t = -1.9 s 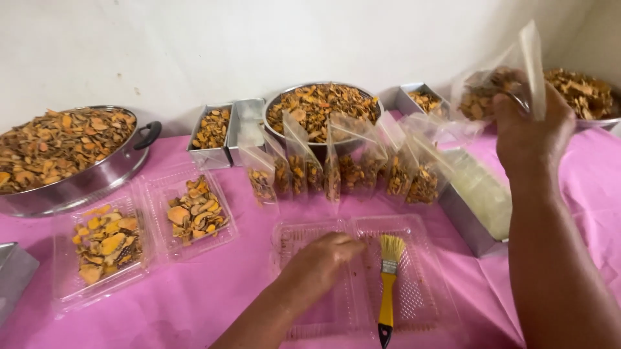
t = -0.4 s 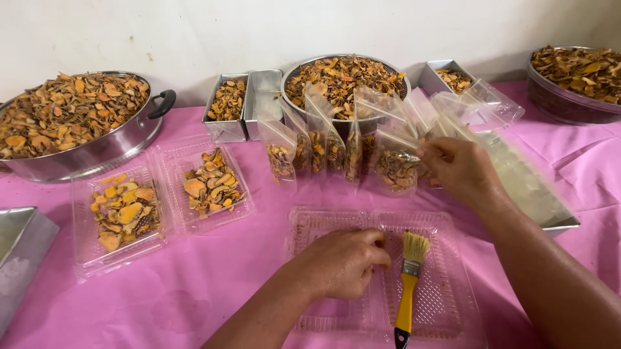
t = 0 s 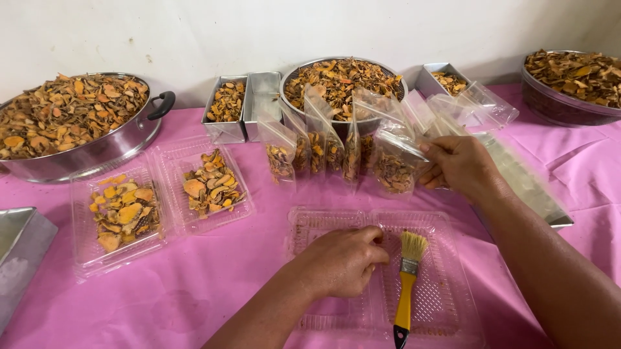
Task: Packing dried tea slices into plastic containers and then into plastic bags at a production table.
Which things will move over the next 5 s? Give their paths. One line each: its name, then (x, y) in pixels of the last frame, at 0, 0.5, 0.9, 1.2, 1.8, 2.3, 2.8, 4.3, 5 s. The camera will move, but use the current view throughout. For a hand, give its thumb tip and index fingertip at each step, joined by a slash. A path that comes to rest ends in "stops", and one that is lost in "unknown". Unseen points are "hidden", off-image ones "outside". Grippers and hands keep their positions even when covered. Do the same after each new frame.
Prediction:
yellow-handled brush: (407, 283) (407, 283) (407, 283) (407, 283) (404, 293) (520, 277) (546, 298) (188, 219) (183, 210)
empty clear clamshell container: (380, 277) (380, 277) (380, 277) (380, 277) (380, 277) (381, 292) (344, 292) outside outside
left hand: (366, 267)/(388, 265) (376, 267)/(382, 267) (357, 260)/(370, 261) (377, 252)/(371, 262) (334, 332)/(373, 302) outside/(417, 343) outside outside outside
right hand: (420, 146)/(414, 149) (413, 163)/(414, 146) (436, 172)/(441, 152) (414, 245)/(406, 237) (424, 273)/(390, 272) (494, 262)/(480, 254) (516, 281)/(503, 272) (194, 233)/(165, 229) (178, 205)/(162, 208)

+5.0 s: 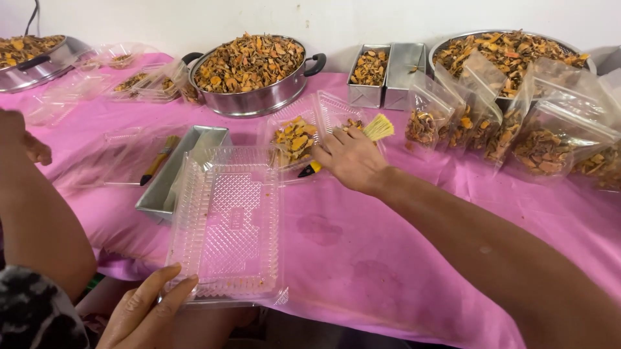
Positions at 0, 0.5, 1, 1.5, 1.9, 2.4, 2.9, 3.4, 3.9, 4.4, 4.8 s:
yellow-handled brush: (342, 151) (459, 249) outside (581, 347) (592, 343) outside outside outside outside outside outside
empty clear clamshell container: (231, 223) (236, 219) (323, 165) (325, 148) stops
clear clamshell container with dried slices: (322, 139) (402, 210) (516, 282) (519, 280) (531, 278) (518, 274) (526, 282) (534, 291) (531, 285) stops
left hand: (159, 310)/(192, 283) (178, 290)/(201, 278) (291, 207)/(318, 197) (346, 188)/(349, 174) (359, 194)/(356, 156) (427, 215)/(425, 186) (424, 268)/(403, 225) (431, 272)/(404, 224) (428, 268)/(394, 221) (427, 268)/(395, 222) (429, 267)/(399, 223)
right hand: (331, 149)/(319, 148) (423, 248)/(408, 239) (530, 348)/(513, 330) outside/(502, 327) (528, 335)/(510, 319) outside outside/(620, 249) outside outside outside outside/(618, 277)

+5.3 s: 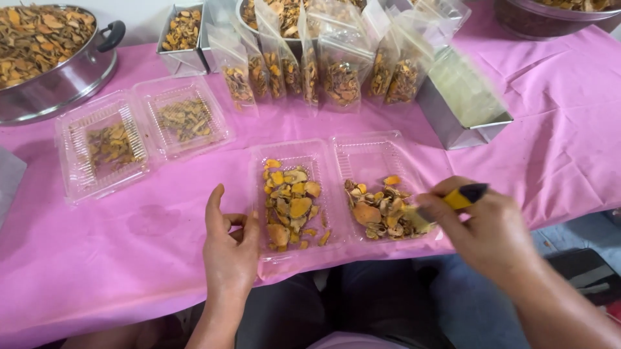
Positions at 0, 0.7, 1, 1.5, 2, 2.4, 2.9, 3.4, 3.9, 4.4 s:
yellow-handled brush: (448, 204) (441, 169) (414, 168) (366, 150) (391, 116) (402, 108) (392, 123) (398, 115) (398, 104) (411, 92)
clear clamshell container with dried slices: (338, 198) (337, 197) (339, 196) (314, 194) (320, 195) stops
large round dried slice: (366, 213) (366, 213) (366, 213) (366, 213) (366, 213) (361, 188) (355, 161) (350, 139) (330, 149) (336, 145)
left hand: (253, 216)/(220, 186) (256, 216)/(246, 194) (257, 215)/(246, 193) (231, 216)/(210, 189) (332, 204)/(338, 203) (335, 216)/(343, 217) (325, 152)/(318, 139) (329, 142)/(326, 130) (316, 146)/(310, 134) (330, 143)/(333, 135)
right hand: (425, 201)/(429, 200) (421, 167)/(417, 163) (400, 172)/(396, 172) (351, 159)/(349, 158) (379, 104)/(374, 113) (389, 91)/(380, 104) (383, 121)/(379, 116) (395, 95)/(394, 96) (398, 93)/(396, 90) (404, 84)/(403, 83)

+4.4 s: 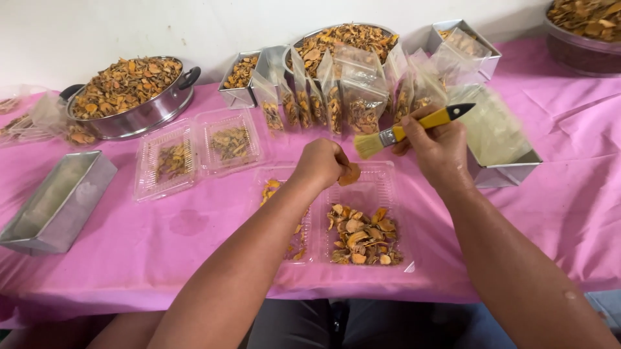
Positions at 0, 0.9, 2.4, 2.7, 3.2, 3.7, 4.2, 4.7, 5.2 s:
yellow-handled brush: (412, 128) (408, 129) (418, 126) (422, 123) (419, 123) (390, 159) (391, 143) (389, 156) (406, 130)
small orange dried slice: hidden hidden hidden hidden hidden (330, 179) (328, 172) (324, 162) (332, 162)
left hand: (346, 171)/(350, 164) (345, 208)/(351, 205) (339, 176)/(341, 170) (348, 192)/(349, 192) (375, 210)/(374, 212) (332, 176)/(328, 171) (327, 171)/(323, 167) (326, 166)/(323, 162) (335, 159)/(334, 154)
right hand: (404, 120)/(405, 119) (398, 122)/(397, 123) (413, 114)/(412, 115) (415, 112)/(410, 114) (412, 114)/(409, 116) (375, 154)/(374, 155) (378, 144)/(375, 142) (378, 152)/(378, 151) (397, 117)/(395, 122)

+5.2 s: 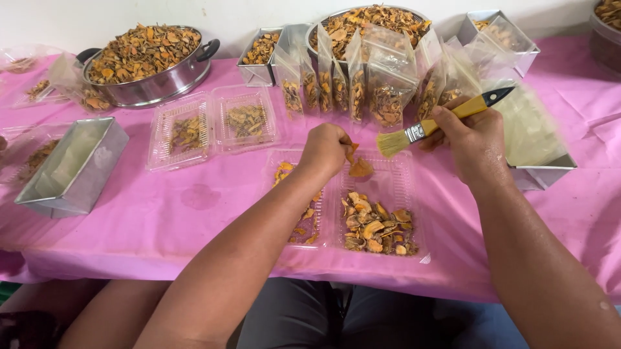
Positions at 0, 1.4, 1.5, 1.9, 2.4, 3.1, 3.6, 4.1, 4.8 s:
yellow-handled brush: (440, 122) (440, 124) (413, 146) (409, 151) (435, 123) (446, 117) (444, 116) (448, 117) (440, 121)
orange dried slice: hidden (369, 173) (366, 171) (350, 162) (354, 160) hidden hidden hidden hidden
pale dried slice: hidden hidden hidden hidden hidden hidden hidden (368, 212) (364, 172)
left hand: (355, 148)/(354, 143) (366, 180)/(367, 168) (351, 171)/(351, 157) (344, 166)/(342, 155) (349, 161)/(349, 153) (371, 196)/(354, 186) (353, 192)/(358, 204) (358, 205)/(369, 211) (359, 174)/(359, 161)
right hand: (432, 107)/(428, 113) (429, 116)/(428, 115) (402, 141)/(400, 136) (399, 143)/(397, 138) (440, 108)/(443, 112) (447, 101)/(449, 108) (444, 101)/(443, 109) (450, 102)/(450, 102) (430, 110)/(431, 109)

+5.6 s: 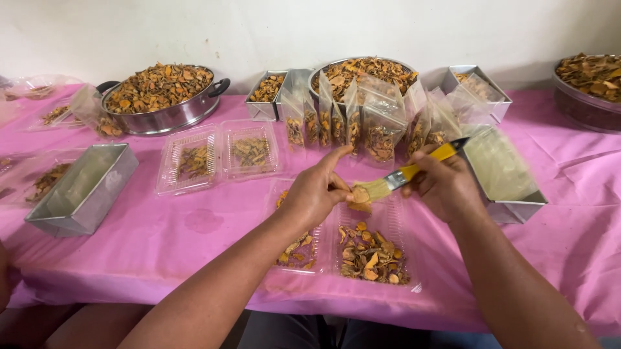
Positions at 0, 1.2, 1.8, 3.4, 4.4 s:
yellow-handled brush: (414, 169) (439, 154) (442, 153) (439, 159) (419, 171)
left hand: (350, 202)/(351, 152) (380, 238)/(388, 242) (374, 206)/(377, 205) (345, 196)/(350, 166) (177, 208)/(170, 162)
right hand: (413, 154)/(416, 159) (442, 141)/(445, 142) (438, 143)/(440, 145) (437, 146)/(436, 151) (425, 213)/(404, 186)

